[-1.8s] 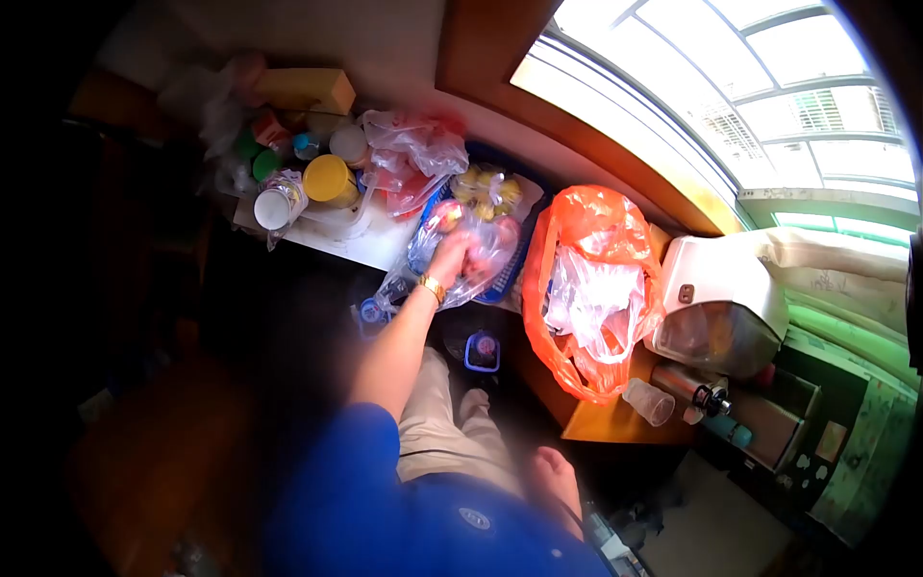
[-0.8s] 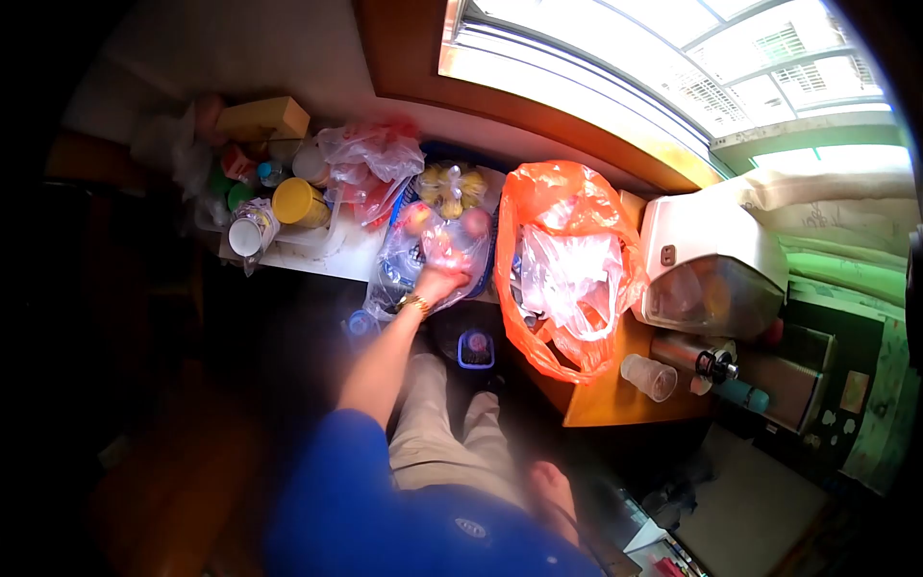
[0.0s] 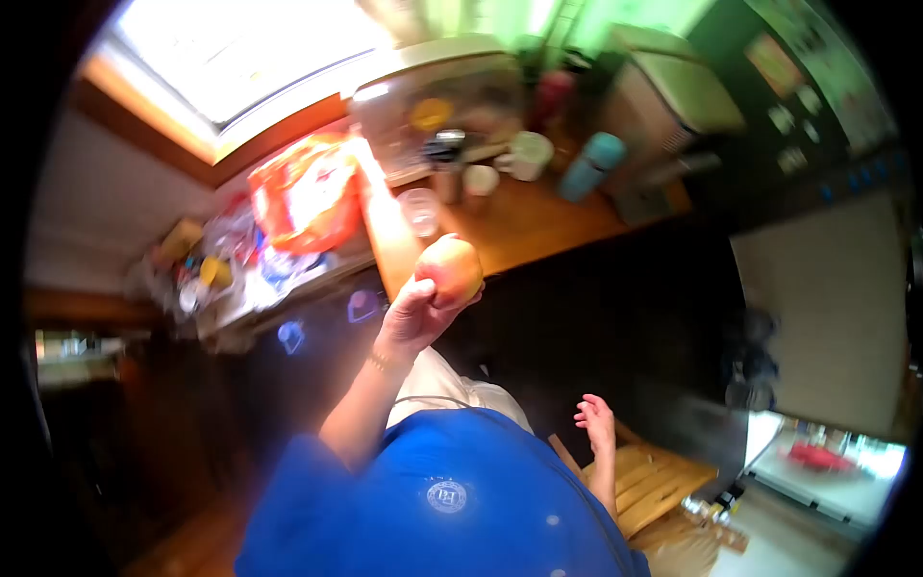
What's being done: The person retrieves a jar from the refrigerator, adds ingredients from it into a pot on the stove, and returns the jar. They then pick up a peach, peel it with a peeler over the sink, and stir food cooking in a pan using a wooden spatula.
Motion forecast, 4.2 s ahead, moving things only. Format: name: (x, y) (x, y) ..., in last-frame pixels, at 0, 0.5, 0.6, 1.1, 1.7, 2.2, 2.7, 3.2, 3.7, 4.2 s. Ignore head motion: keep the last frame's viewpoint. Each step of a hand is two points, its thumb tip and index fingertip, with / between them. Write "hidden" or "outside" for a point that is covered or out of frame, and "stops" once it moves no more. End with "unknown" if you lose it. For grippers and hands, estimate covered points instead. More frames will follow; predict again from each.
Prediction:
red-yellow peach: (448, 270) (703, 334) (732, 337) (826, 390) (824, 454) (823, 487) (831, 483) (852, 450) (864, 402) (869, 347)
left hand: (430, 286)/(456, 242) (711, 318)/(705, 331) (742, 319)/(734, 337) (830, 380)/(824, 403) (826, 453)/(824, 453) (824, 487)/(822, 487) (834, 482)/(829, 482) (854, 451)/(851, 450) (864, 404)/(864, 404) (871, 344)/(869, 344)
right hand: (582, 403)/(583, 396) (631, 428)/(630, 424) (629, 422)/(628, 420) (731, 429)/(726, 427) (767, 475)/(763, 474) (740, 490)/(740, 488) (763, 525)/(762, 524) (782, 483)/(781, 483) (818, 443)/(816, 443) (843, 372)/(840, 372)

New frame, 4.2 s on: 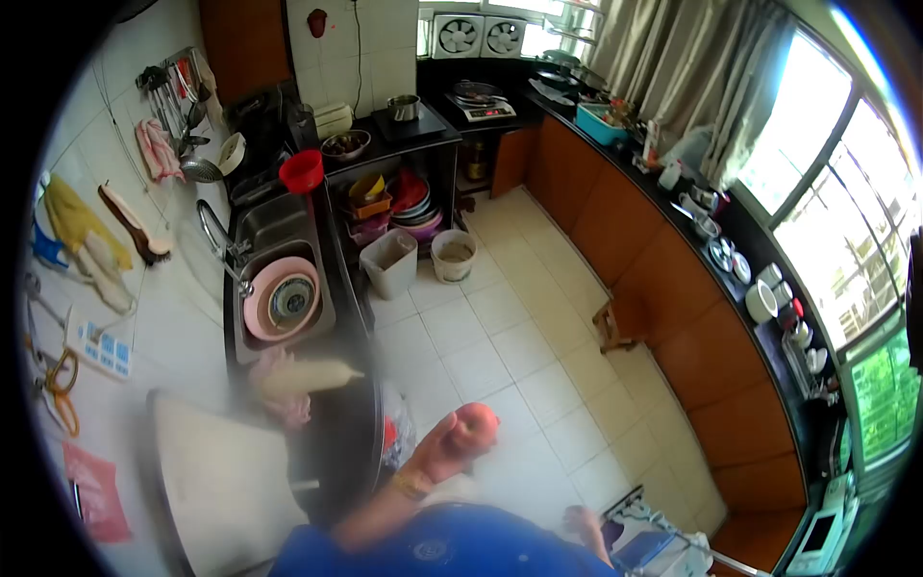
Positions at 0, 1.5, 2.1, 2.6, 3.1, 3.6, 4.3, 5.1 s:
red-yellow peach: (475, 428) (298, 270) (339, 306) (255, 268) (284, 229) (282, 205) (276, 182) (267, 171)
blue peeler: (50, 250) (50, 250) hidden (247, 259) (292, 208) (296, 188) (291, 151) (269, 163)
left hand: (452, 411)/(485, 415) (283, 274)/(290, 271) (329, 316)/(321, 322) (251, 265)/(243, 270) (268, 234)/(284, 229) (269, 201)/(280, 210) (262, 183)/(273, 186) (259, 168)/(267, 174)
right hand: (568, 510)/(565, 509) (151, 186)/(143, 192) unknown

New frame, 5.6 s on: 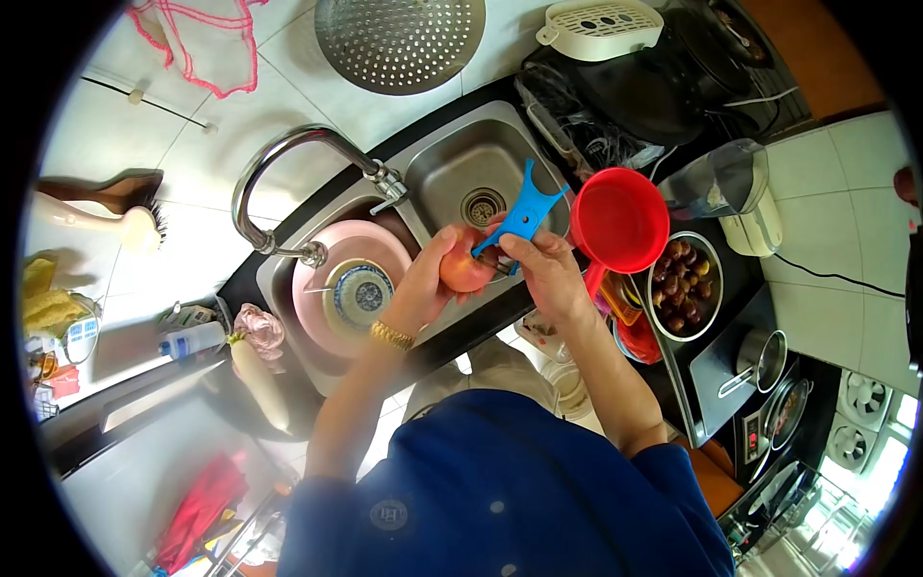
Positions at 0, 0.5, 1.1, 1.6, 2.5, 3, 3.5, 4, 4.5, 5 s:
red-yellow peach: (466, 260) (478, 254) (487, 250) (485, 252) (488, 239) (487, 238) (493, 234) (483, 235) stops
blue peeler: (526, 213) (541, 201) (542, 193) (533, 197) (543, 198) (547, 205) (552, 200) (542, 199) (542, 202) (529, 222)
left hand: (441, 225)/(480, 238) (449, 222)/(494, 231) (452, 215)/(488, 228) (461, 218)/(498, 230) (518, 277)/(492, 210) (501, 268)/(469, 206) (515, 265)/(488, 205) (503, 262)/(481, 208) (497, 263)/(476, 208) (492, 261)/(480, 200)
right hand: (509, 238)/(492, 230) (528, 222)/(510, 214) (526, 217)/(508, 212) (520, 221)/(501, 217) (523, 217)/(505, 211) (528, 218)/(512, 212) (535, 210)/(515, 205) (524, 211)/(506, 207) (527, 209)/(512, 208) (525, 221)/(509, 221)

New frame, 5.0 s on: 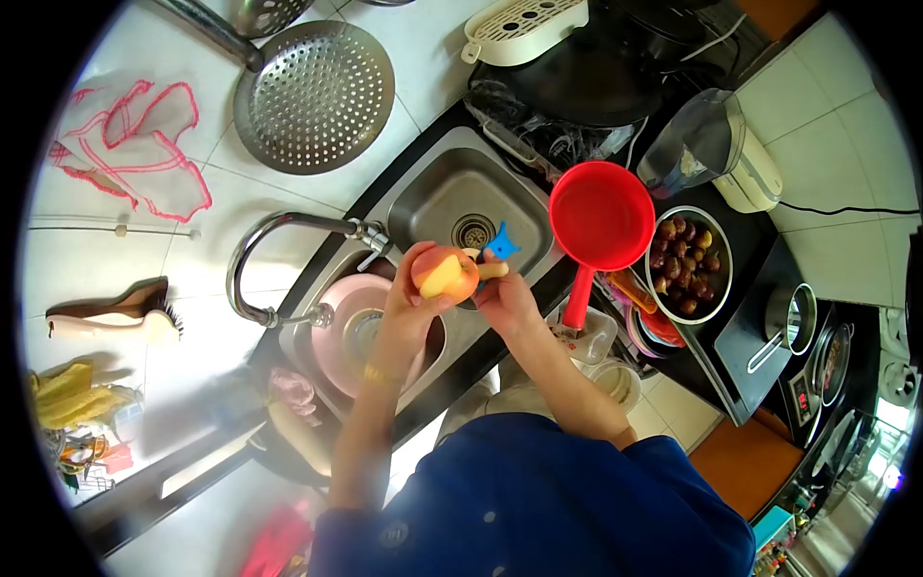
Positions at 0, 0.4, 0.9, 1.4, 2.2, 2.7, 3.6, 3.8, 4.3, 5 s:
blue peeler: (499, 247) (489, 232) (493, 219) (492, 211) (495, 223) (494, 222) (508, 227) (494, 234) (500, 226) (487, 227)
left hand: (453, 301)/(435, 243) (450, 289)/(426, 244) (443, 286)/(429, 243) (457, 285)/(435, 241) (468, 286)/(442, 246) (470, 292)/(447, 245) (444, 287)/(434, 247) (449, 280)/(437, 242) (412, 261)/(443, 251) (451, 286)/(447, 255)
right hand: (494, 246)/(479, 250) (476, 243)/(458, 243) (484, 228)/(469, 233) (477, 228)/(466, 225) (491, 229)/(478, 231) (480, 235)/(466, 241) (498, 233)/(485, 236) (476, 246)/(463, 249) (487, 236)/(475, 243) (482, 232)/(475, 245)

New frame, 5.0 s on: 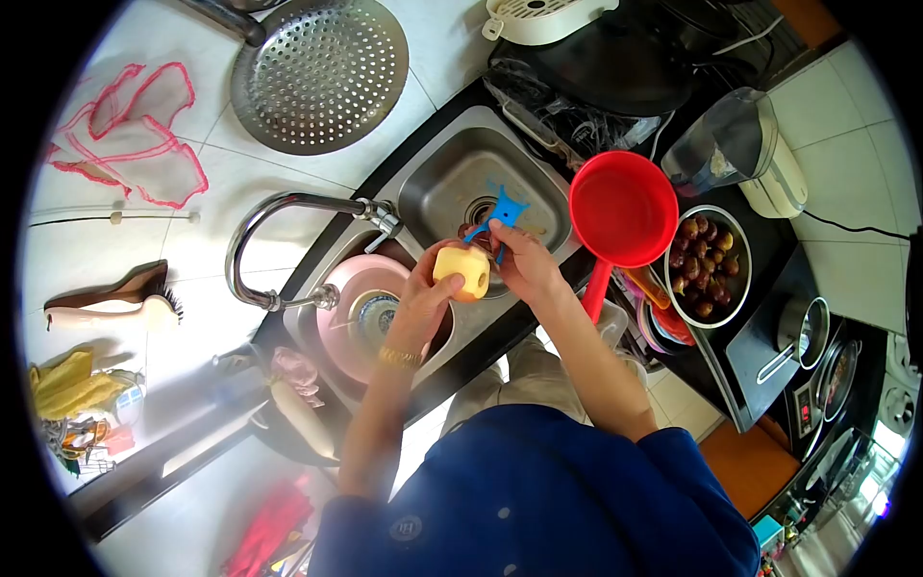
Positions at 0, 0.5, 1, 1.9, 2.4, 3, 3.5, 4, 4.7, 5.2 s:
left hand: (462, 276)/(459, 243) (473, 290)/(461, 244) (480, 290)/(458, 238) (484, 298)/(464, 246) (483, 300)/(459, 247) (479, 293)/(458, 245) (474, 287)/(447, 240) (461, 280)/(448, 240) (461, 281)/(454, 240) (473, 290)/(458, 242)
right hand: (498, 220)/(489, 234) (506, 212)/(497, 221) (508, 211)/(491, 218) (508, 215)/(496, 225) (473, 237)/(467, 248) (491, 234)/(485, 252) (504, 224)/(494, 237) (506, 216)/(491, 225) (503, 216)/(487, 226) (487, 222)/(475, 233)

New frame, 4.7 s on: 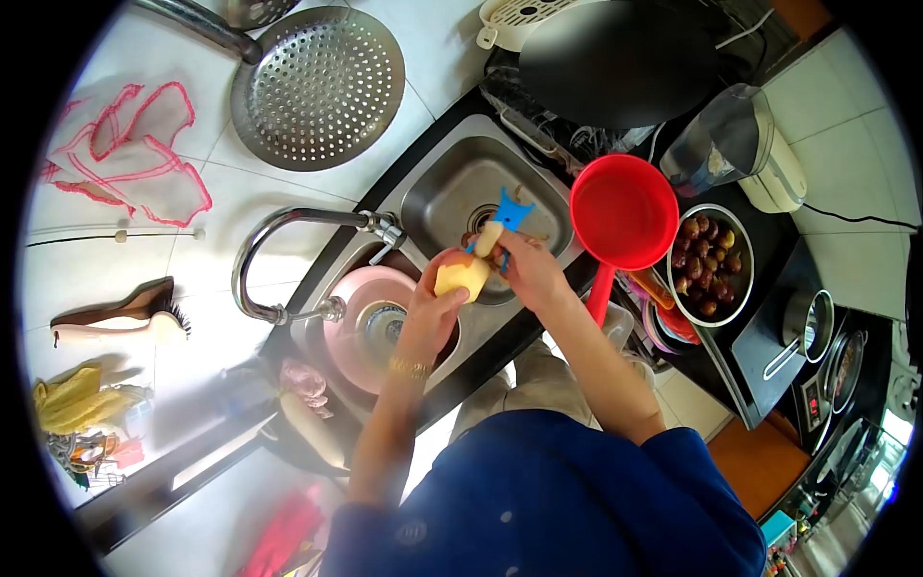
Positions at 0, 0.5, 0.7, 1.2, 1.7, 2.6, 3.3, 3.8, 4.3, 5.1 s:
blue peeler: (508, 216) (499, 220) (496, 221) (499, 218) (502, 219) (513, 225) (494, 225) (490, 229) (487, 231) (491, 219)
left hand: (466, 291)/(458, 250) (478, 299)/(461, 251) (478, 295)/(461, 249) (486, 298)/(465, 250) (477, 291)/(461, 244) (480, 285)/(463, 246) (452, 266)/(457, 248) (428, 277)/(458, 261) (430, 274)/(456, 255) (452, 290)/(448, 255)
right hand: (504, 225)/(490, 235) (489, 231)/(478, 243) (487, 230)/(478, 240) (492, 225)/(490, 245) (492, 233)/(490, 252) (505, 227)/(494, 233) (485, 235)/(472, 243) (485, 240)/(485, 261) (480, 243)/(476, 263) (487, 223)/(489, 246)

